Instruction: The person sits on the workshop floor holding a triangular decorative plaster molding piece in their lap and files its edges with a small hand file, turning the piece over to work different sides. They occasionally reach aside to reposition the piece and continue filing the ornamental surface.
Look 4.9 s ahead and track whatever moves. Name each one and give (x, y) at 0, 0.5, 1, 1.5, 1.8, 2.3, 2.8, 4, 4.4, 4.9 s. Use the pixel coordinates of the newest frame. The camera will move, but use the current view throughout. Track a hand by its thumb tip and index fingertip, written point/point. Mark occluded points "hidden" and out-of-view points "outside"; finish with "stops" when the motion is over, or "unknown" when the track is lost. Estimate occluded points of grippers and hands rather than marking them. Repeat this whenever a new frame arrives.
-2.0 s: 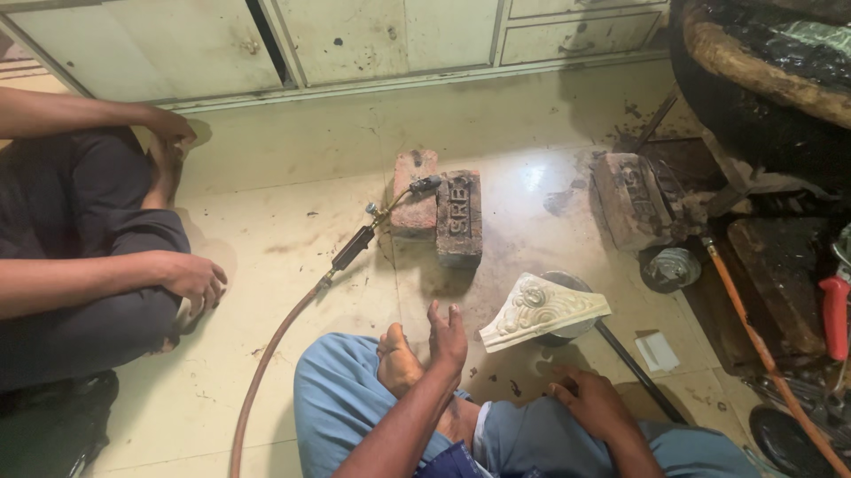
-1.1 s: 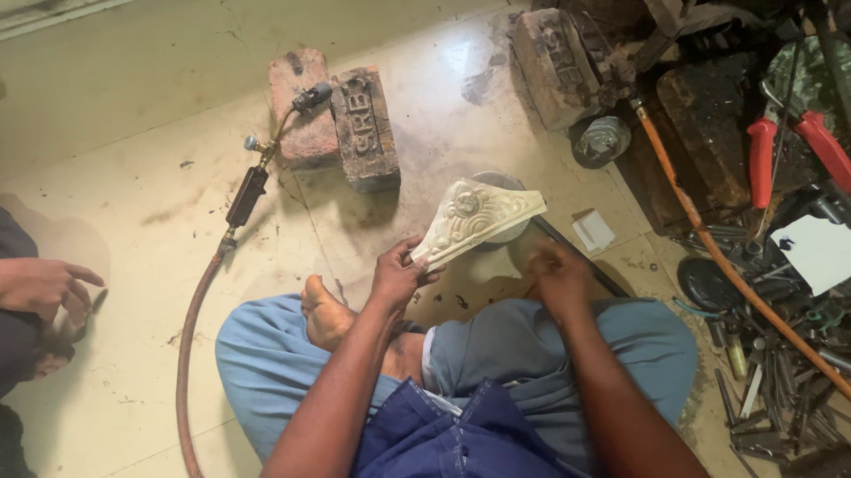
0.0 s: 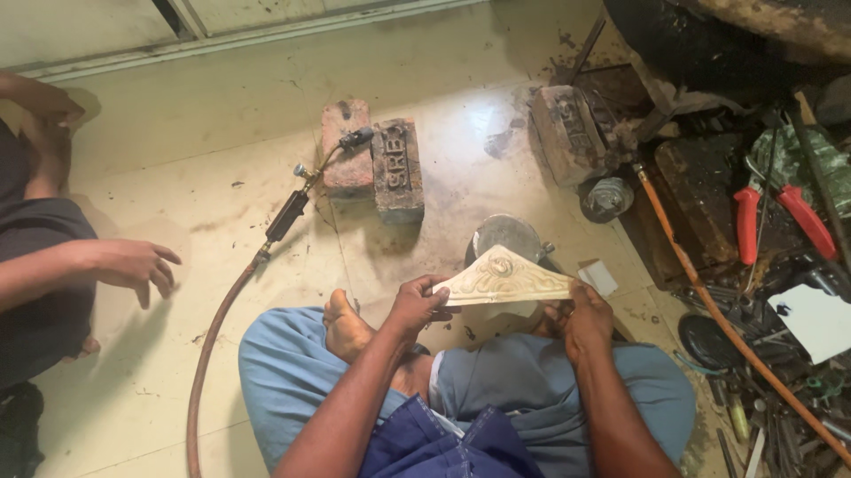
triangular embossed decorative piece: (501, 280) (498, 279) (498, 277) (506, 265) (508, 263) (505, 262) (501, 256) (484, 246) stops
left hand: (448, 290)/(452, 282) (446, 281)/(449, 282) (449, 279)/(450, 282) (451, 283)/(454, 267) (450, 283)/(456, 266) (445, 282)/(452, 267) (443, 278)/(447, 263) (442, 276)/(443, 262) (437, 268)/(438, 263) (441, 270)/(444, 266)
right hand: (574, 282)/(566, 280) (571, 277)/(561, 275) (572, 272)/(561, 272) (568, 271)/(564, 264) (559, 277)/(572, 260) (559, 281)/(564, 260) (561, 281)/(576, 261) (545, 274)/(551, 256) (544, 274)/(547, 256) (538, 276)/(538, 258)

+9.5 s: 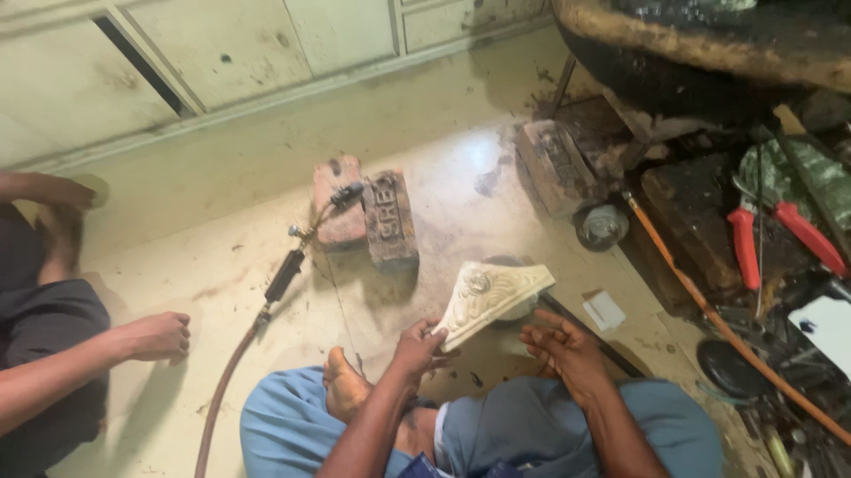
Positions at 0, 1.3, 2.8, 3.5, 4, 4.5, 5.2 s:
triangular embossed decorative piece: (488, 296) (504, 287) (508, 289) (508, 291) (511, 290) (508, 291) (503, 289)
right hand: (536, 332)/(537, 312) (573, 274)/(578, 257) (584, 283)/(587, 269) (582, 281)/(584, 268) (580, 280)/(583, 270) (580, 283)/(583, 270) (566, 284)/(567, 274)

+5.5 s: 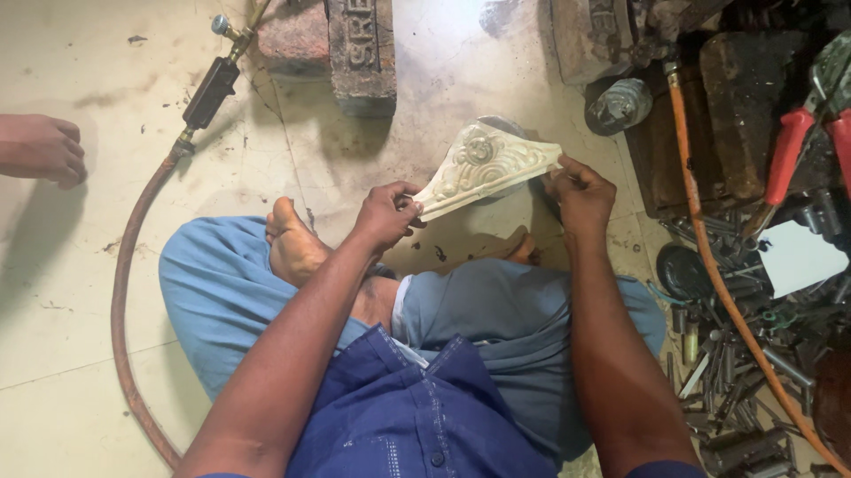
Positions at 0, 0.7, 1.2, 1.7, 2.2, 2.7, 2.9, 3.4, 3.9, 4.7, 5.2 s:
triangular embossed decorative piece: (485, 163) (484, 164) (471, 166) (402, 188) (417, 189) (423, 136) (432, 131) (431, 133) (415, 142) (413, 150) (416, 157)
left hand: (420, 205)/(422, 194) (414, 207)/(422, 194) (391, 198)/(390, 167) (392, 216)/(398, 194) (402, 207)/(401, 178) (416, 143)/(403, 119) (425, 136)/(417, 110) (424, 141)/(415, 117) (410, 163)/(417, 128) (409, 168)/(413, 132) (411, 175)/(421, 138)
right hand: (556, 174)/(559, 158) (568, 172)/(587, 147) (552, 201)/(557, 187) (393, 297)/(373, 275) (538, 227)/(548, 202) (544, 215)/(548, 196) (542, 206)/(542, 188) (536, 197)/(545, 193) (511, 375)/(523, 355) (578, 349)/(613, 328) (661, 320)/(673, 305)

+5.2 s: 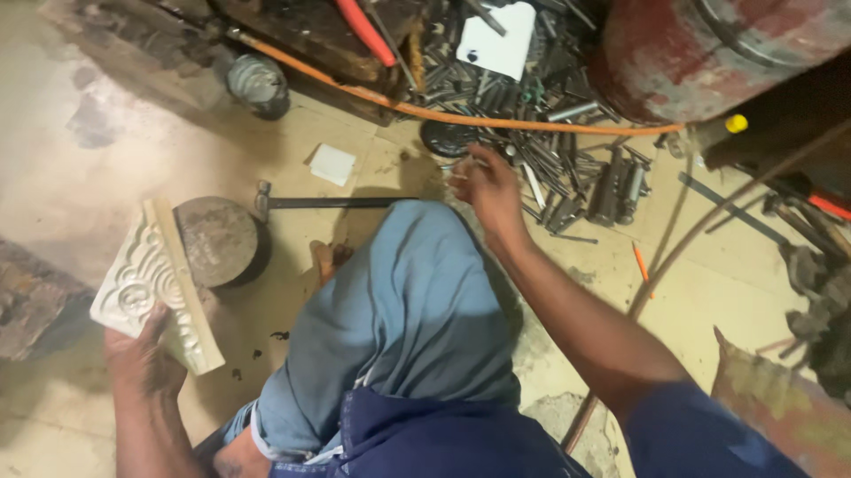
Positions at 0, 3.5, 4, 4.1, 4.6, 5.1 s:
triangular embossed decorative piece: (156, 288) hidden hidden hidden (141, 244) (164, 233)
small wooden-handled hammer: (798, 223) (798, 223) (723, 179) (707, 169) (608, 110) (204, 163)
right hand: (471, 168)/(468, 147) (716, 215)/(722, 203) (693, 243)/(693, 236) (659, 230)/(659, 221) (567, 181)/(566, 153) (233, 186)/(196, 158)

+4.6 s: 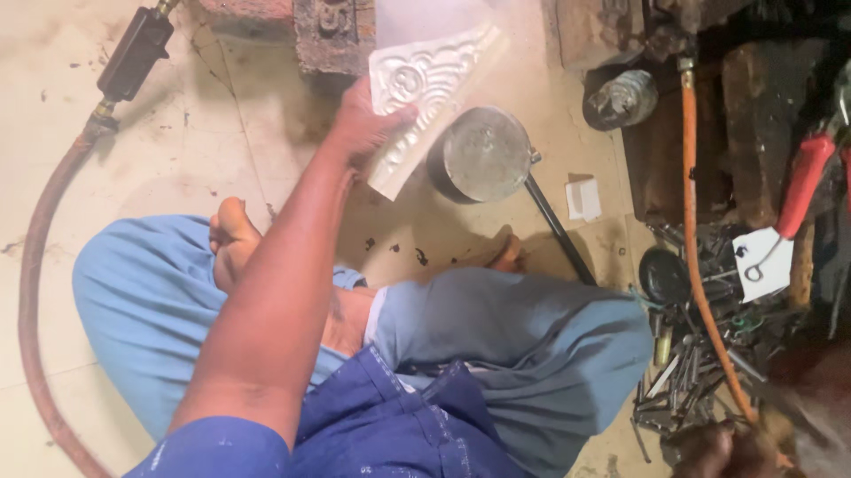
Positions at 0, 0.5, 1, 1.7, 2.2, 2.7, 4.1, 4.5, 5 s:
triangular embossed decorative piece: (425, 97) (441, 107) (450, 101) (450, 100) (447, 100) stops
small wooden-handled hammer: (771, 405) (526, 98) (499, 108) (506, 108) (500, 112) (493, 114) (493, 112) (512, 101) (501, 116)
left hand: (416, 115)/(406, 80) (431, 117)/(423, 78) (439, 116)/(429, 74) (438, 114)/(429, 71) (435, 113)/(427, 70) stops
right hand: (693, 413)/(715, 396) (537, 150)/(551, 109) (519, 156)/(523, 121) (514, 157)/(517, 123) (510, 161)/(512, 125) (513, 160)/(517, 124) (511, 168)/(507, 130) (524, 154)/(530, 118) (511, 169)/(510, 132)

